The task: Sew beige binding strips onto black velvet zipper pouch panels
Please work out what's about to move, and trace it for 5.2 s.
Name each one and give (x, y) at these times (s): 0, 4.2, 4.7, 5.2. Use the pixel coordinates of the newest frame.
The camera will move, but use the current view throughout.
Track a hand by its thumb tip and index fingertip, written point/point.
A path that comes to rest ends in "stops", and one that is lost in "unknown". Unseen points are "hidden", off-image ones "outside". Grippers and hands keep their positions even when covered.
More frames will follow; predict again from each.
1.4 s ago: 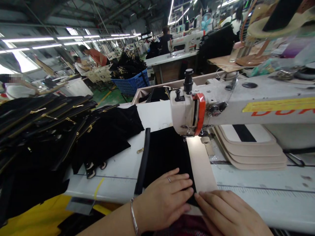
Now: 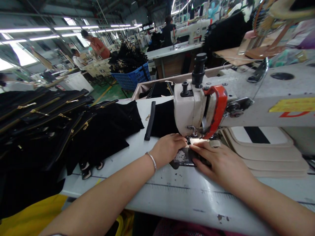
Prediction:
beige rounded panel: (260, 138) (202, 203) (200, 197) (196, 190)
left hand: (184, 146)/(188, 147) (191, 164)/(195, 155) (190, 159)/(194, 151) (131, 133)/(131, 122)

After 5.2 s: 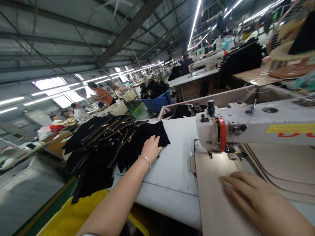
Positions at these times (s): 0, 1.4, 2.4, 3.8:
beige rounded panel: (221, 197) (226, 211) (229, 215) (245, 218)
black velvet zipper panel: (148, 139) (179, 133) (180, 205) (198, 205)
left hand: (161, 146)/(161, 138) (157, 128)/(157, 128) (190, 177)/(186, 164) (209, 162)/(209, 162)
right hand: (231, 190)/(223, 179) (225, 185)/(216, 169) (226, 184)/(217, 169) (222, 184)/(216, 166)

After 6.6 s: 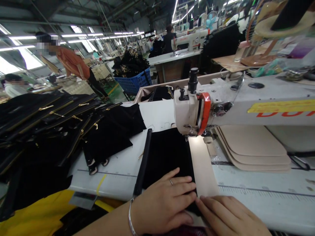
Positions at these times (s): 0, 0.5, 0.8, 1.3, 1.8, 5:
beige rounded panel: (202, 166) (200, 158) (199, 152) (197, 145) (196, 140) hidden
black velvet zipper panel: (166, 163) (166, 146) (167, 138) (165, 127) (163, 119) hidden
beige rounded panel: (250, 140) (250, 140) (250, 140) (250, 140) (250, 140) (199, 187)
left hand: (194, 217)/(199, 195) (187, 188)/(193, 187) (186, 174)/(192, 173) (182, 155)/(189, 154) (182, 142)/(187, 143) (190, 161)/(192, 147)

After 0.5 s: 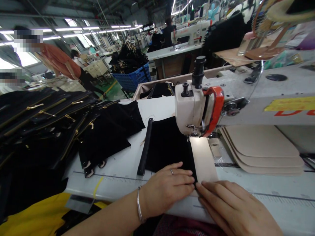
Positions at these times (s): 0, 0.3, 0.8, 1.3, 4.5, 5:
beige rounded panel: (203, 161) (202, 154) (200, 145) (198, 140) hidden hidden
black velvet zipper panel: (166, 147) (167, 138) (165, 127) (163, 117) hidden hidden
beige rounded panel: (259, 141) (259, 141) (259, 141) (259, 141) (203, 194) (194, 178)
bunch of black zipper panels: (106, 134) (106, 134) (106, 134) (106, 134) (106, 134) (108, 128)
left hand: (189, 193)/(196, 192) (188, 178)/(194, 177) (183, 156)/(191, 155) (183, 142)/(189, 143) (192, 163)/(195, 148) (119, 142)/(121, 131)
right hand: (213, 206)/(198, 192) (207, 189)/(196, 175) (202, 169)/(195, 157) (199, 157)/(194, 142) unknown

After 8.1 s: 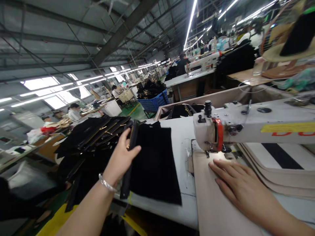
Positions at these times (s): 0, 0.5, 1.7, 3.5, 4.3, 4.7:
beige rounded panel: (219, 197) (224, 206) (237, 209) (230, 188) (224, 168) (221, 162)
black velvet zipper panel: (152, 164) (177, 195) (196, 200) (190, 174) (187, 154) (186, 147)
left hand: (141, 148)/(133, 131) (191, 158)/(189, 154) (207, 165)/(210, 163) (217, 206)/(222, 194) (208, 188)/(216, 189) (205, 176)/(213, 176)
right hand: (218, 184)/(211, 166) (220, 180)/(211, 165) (217, 184)/(212, 165) (244, 233)/(225, 214) (227, 200)/(217, 184) (224, 188)/(214, 173)

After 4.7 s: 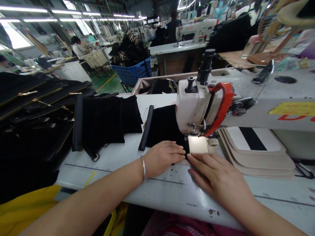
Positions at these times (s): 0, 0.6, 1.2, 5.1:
beige rounded panel: (198, 146) (197, 142) (194, 140) hidden
black velvet zipper panel: (162, 128) (163, 120) (162, 114) hidden
beige rounded panel: (253, 140) (253, 140) (253, 140) (198, 194)
left hand: (179, 161)/(187, 161) (178, 150)/(185, 150) (179, 139)/(186, 140) (186, 161)/(192, 153)
right hand: (195, 173)/(189, 158) (194, 164)/(189, 151) (192, 155)/(189, 142) unknown

